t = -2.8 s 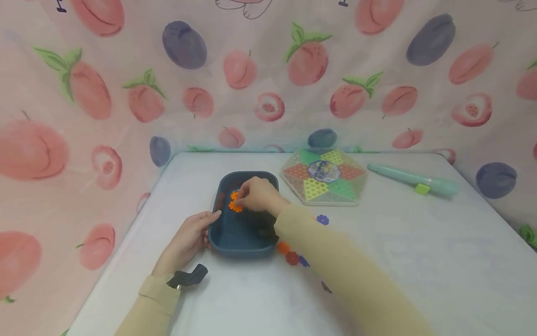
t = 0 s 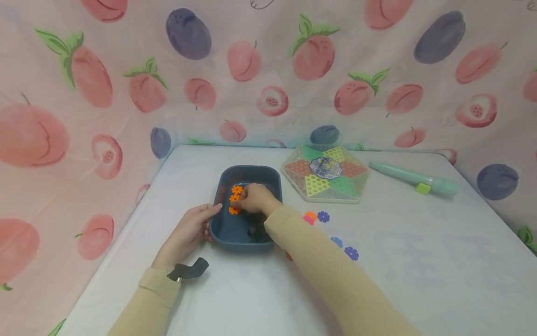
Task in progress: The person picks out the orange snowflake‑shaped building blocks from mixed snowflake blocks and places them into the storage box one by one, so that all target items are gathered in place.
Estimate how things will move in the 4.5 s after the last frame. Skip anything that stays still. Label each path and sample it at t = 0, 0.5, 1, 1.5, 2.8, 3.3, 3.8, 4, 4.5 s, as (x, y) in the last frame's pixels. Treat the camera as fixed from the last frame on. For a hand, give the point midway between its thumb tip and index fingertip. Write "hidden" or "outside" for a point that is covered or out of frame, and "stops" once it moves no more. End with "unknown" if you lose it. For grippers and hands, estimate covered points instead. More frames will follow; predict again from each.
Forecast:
right hand: (239, 206) (238, 206) (235, 198) (254, 189) (323, 230) (321, 237) stops

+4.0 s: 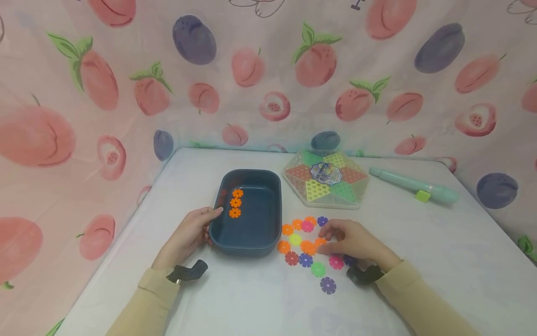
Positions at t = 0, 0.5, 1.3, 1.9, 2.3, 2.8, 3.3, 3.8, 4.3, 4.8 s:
orange snowflake block: (321, 243) (321, 243) (322, 242) (323, 240) (324, 240) (325, 239) (321, 227) (292, 208) (267, 201) (244, 201)
right hand: (321, 243) (321, 244) (322, 244) (322, 242) (323, 243) (325, 241) (323, 229) (290, 209) (265, 199) (245, 199)

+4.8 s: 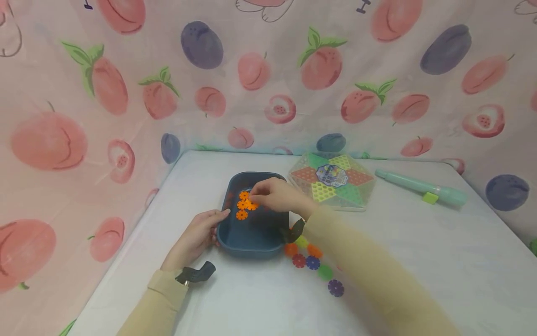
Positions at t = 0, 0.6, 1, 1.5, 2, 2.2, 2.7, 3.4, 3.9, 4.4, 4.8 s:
orange snowflake block: (251, 203) (234, 208) (236, 219) (237, 225) (238, 224) stops
right hand: (252, 201) (235, 204) (238, 215) (240, 221) (240, 220) (240, 219) (241, 219) (239, 215) (236, 209) (252, 202) (277, 201)

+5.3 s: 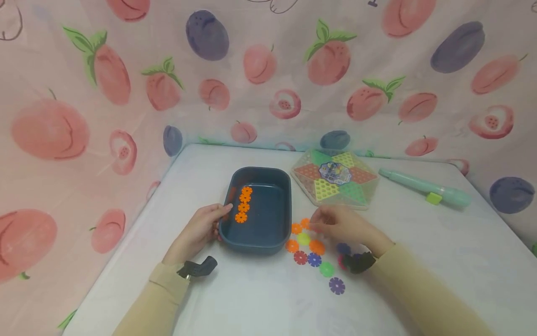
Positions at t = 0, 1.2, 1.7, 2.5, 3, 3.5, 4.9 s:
right hand: (313, 227) (319, 246) stops

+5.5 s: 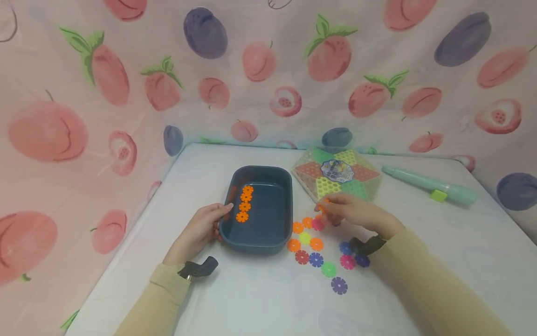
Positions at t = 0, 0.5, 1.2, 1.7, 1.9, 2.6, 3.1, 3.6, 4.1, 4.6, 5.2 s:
orange snowflake block: (321, 204) (282, 185) (245, 206) (238, 223) (237, 230) stops
right hand: (320, 209) (279, 188) (246, 205) (237, 220) (236, 225) stops

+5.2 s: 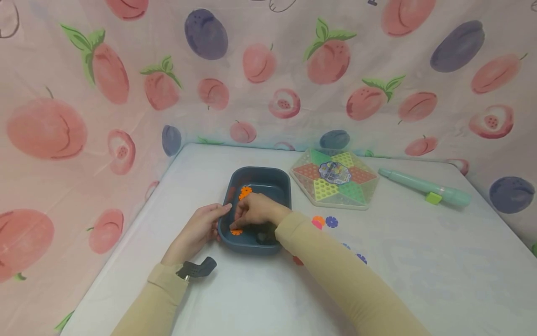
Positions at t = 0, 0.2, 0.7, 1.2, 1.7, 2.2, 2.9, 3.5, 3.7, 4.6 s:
right hand: (237, 225) (236, 224) (236, 221) (237, 212) (263, 194) (310, 195) (320, 218) (320, 223) stops

